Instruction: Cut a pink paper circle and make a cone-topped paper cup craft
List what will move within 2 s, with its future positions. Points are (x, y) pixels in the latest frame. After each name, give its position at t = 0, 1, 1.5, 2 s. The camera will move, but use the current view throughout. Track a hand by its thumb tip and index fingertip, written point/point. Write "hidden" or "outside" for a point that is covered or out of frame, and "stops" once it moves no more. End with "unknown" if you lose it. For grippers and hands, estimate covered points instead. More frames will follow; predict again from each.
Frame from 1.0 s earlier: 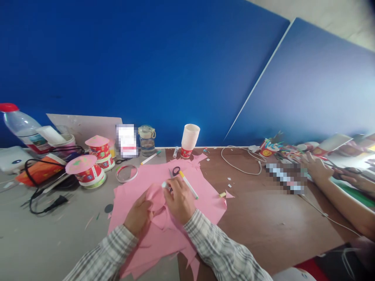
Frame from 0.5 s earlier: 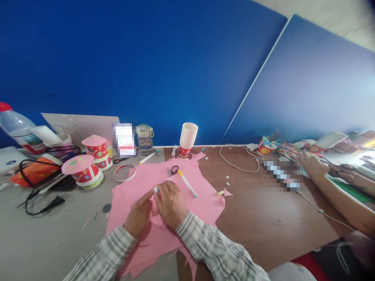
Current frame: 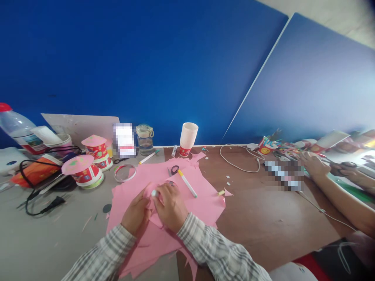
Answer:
small white glue stick: (154, 194) (151, 196) (159, 187) (156, 195)
left hand: (153, 199)/(153, 183) (156, 204)/(156, 196) (154, 206)/(156, 187) unknown

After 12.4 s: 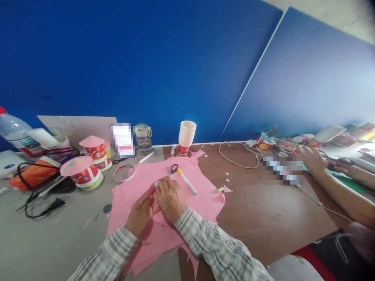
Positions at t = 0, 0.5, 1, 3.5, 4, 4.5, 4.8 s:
small white glue stick: (156, 185) (151, 190) (165, 179) (164, 178) (155, 191) (154, 191) (150, 189)
right hand: (157, 185)/(157, 186) (153, 191)/(149, 190) (165, 180)/(163, 180) (164, 179)/(161, 179) (155, 190)/(153, 193) (156, 191)/(153, 190) (152, 191)/(150, 191)

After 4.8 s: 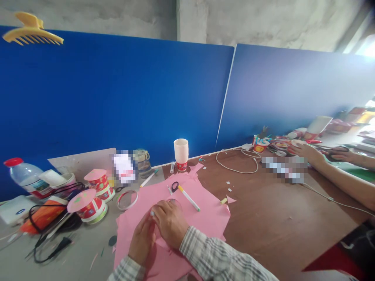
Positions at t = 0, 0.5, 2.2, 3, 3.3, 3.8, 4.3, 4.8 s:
small white glue stick: (152, 213) (162, 202) (161, 206) (167, 205) (168, 202) stops
left hand: (152, 230)/(157, 215) (153, 228)/(157, 212) (146, 217)/(146, 205) unknown
right hand: (154, 214)/(152, 215) (162, 203)/(161, 206) (161, 207)/(159, 202) (164, 209)/(165, 207) (169, 204)/(166, 202) (176, 199)/(172, 199) (167, 204)/(163, 203) (162, 211)/(163, 215)

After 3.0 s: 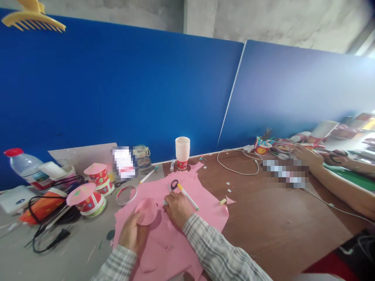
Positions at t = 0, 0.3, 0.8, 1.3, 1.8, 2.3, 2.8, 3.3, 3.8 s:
pink paper cone: (147, 212) (147, 212) (148, 212) (150, 213) (152, 213) (156, 209) (148, 216) (145, 214) (145, 215)
right hand: (163, 207)/(164, 204) (168, 202)/(165, 199) (175, 197)/(171, 197) (165, 202)/(162, 201) (161, 208)/(162, 213) (166, 201)/(164, 206) (168, 187)/(168, 187) (184, 147)/(184, 146) (185, 139)/(184, 141)

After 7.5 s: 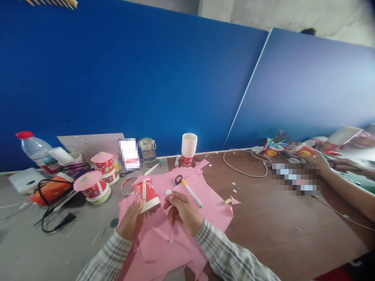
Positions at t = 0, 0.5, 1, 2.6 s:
pink paper cone: (142, 180) (148, 181) (149, 182) (153, 185)
red printed paper cup: (147, 195) (151, 198) (153, 200) (156, 203)
left hand: (140, 199)/(150, 194) (141, 200)/(153, 194) (143, 201)/(154, 195) (148, 207)/(154, 197)
right hand: (168, 197)/(168, 200) (187, 195)/(189, 189) (191, 192)/(190, 190) (184, 191)/(183, 192)

